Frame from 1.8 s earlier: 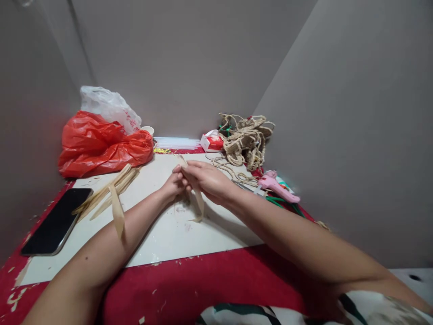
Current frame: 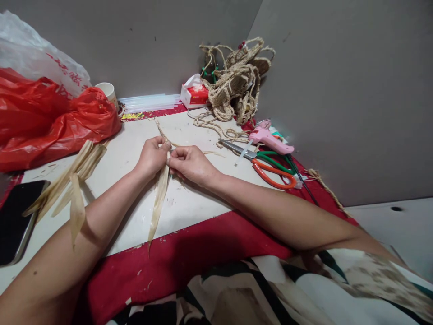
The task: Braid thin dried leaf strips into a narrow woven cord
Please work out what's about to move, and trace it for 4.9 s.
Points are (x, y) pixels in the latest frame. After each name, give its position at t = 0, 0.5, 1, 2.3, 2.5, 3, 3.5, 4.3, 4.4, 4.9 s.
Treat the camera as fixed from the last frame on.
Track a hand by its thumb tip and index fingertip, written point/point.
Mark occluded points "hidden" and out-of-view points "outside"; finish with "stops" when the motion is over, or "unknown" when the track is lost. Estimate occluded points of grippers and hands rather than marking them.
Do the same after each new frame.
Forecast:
dried leaf strip: (160, 197) (181, 154) outside (197, 175) (197, 176) (179, 181) (170, 183) hidden hidden hidden
left hand: (171, 143)/(168, 149) (171, 142)/(169, 148) (171, 144)/(168, 148) (171, 143)/(169, 148) (174, 143)/(169, 148) (177, 142)/(169, 150) (171, 147)/(166, 154) (174, 149)/(176, 152) (176, 150)/(177, 152) (166, 137)/(167, 139)
right hand: (169, 165)/(174, 167) (193, 123)/(197, 127) outside (172, 147)/(178, 151) (170, 147)/(177, 153) (170, 139)/(172, 149) (166, 145)/(178, 147) (165, 145)/(176, 145) (166, 147)/(177, 146) (168, 142)/(171, 142)

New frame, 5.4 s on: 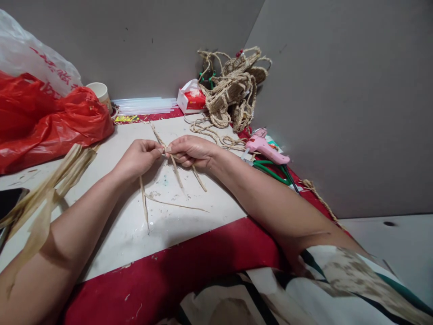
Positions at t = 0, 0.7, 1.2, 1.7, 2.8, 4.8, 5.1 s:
braided leaf cord: (161, 143) (162, 145) (161, 144) (160, 142) (162, 146) hidden (152, 155)
dried leaf strip: (40, 230) (40, 230) (40, 230) (40, 230) (40, 230) outside (154, 187)
left hand: (168, 153)/(166, 156) (169, 154)/(162, 158) (168, 154)/(159, 159) (167, 151)/(160, 154) (172, 166)/(174, 164) unknown
right hand: (167, 154)/(169, 156) (169, 156)/(173, 161) (165, 162)/(166, 170) (164, 144)/(177, 159) (164, 157)/(174, 158) (37, 214)/(30, 207) (124, 145)/(129, 149)

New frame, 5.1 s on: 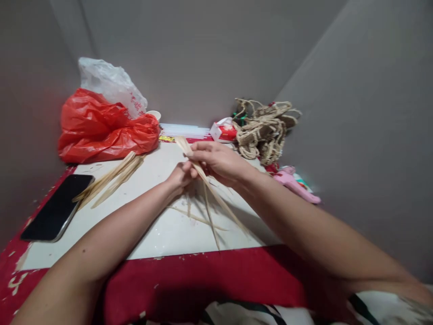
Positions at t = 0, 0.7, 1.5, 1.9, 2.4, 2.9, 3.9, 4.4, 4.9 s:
braided leaf cord: (191, 168) (197, 160) (200, 160) (201, 159) (200, 160) (198, 161) hidden hidden (196, 158)
dried leaf strip: (210, 188) (209, 218) (204, 217) (206, 217) (226, 187) outside (257, 191) (203, 206) (215, 212)
right hand: (185, 155)/(187, 158) (203, 183)/(209, 196) (205, 184)/(209, 191) (207, 183)/(213, 192) (240, 148)/(237, 159) outside (236, 112)/(216, 140) (201, 183)/(212, 195) (209, 192)/(216, 200)

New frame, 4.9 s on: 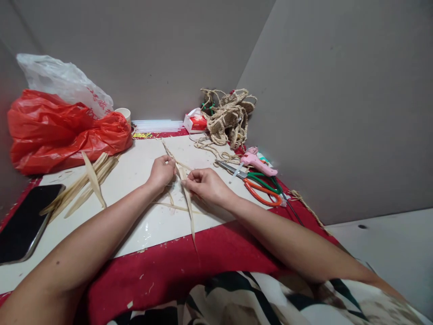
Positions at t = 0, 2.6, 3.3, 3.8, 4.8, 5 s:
dried leaf strip: (188, 200) hidden (214, 192) (211, 188) (217, 193) (206, 199)

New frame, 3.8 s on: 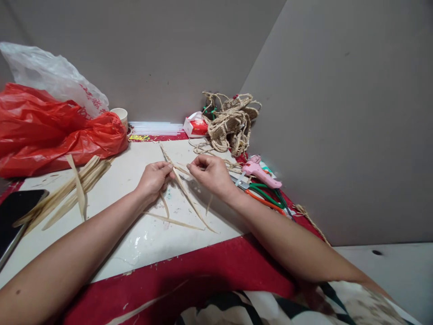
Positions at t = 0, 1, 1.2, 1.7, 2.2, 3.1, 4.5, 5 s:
dried leaf strip: (210, 200) (216, 205) (203, 212) hidden hidden hidden hidden hidden
right hand: (189, 167)/(193, 174) (184, 174)/(186, 176) (179, 175)/(180, 179) (175, 171)/(180, 177) (174, 170)/(180, 178) (186, 169)/(190, 177) (177, 171)/(180, 170) (177, 171)/(179, 178)

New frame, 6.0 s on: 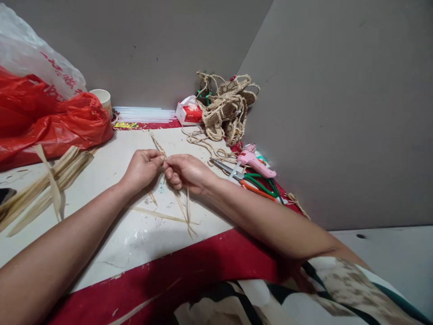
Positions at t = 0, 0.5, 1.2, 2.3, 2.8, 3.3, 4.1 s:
left hand: (168, 160)/(167, 164) (167, 160)/(164, 161) (167, 160)/(164, 161) (165, 171)/(168, 169) (165, 165)/(165, 170) (167, 168)/(165, 176) (168, 169)/(159, 173)
right hand: (166, 161)/(167, 167) (158, 165)/(165, 174) (159, 155)/(168, 166) (162, 166)/(171, 167) (164, 166)/(163, 169) (168, 171)/(169, 178) (166, 177)/(170, 188)

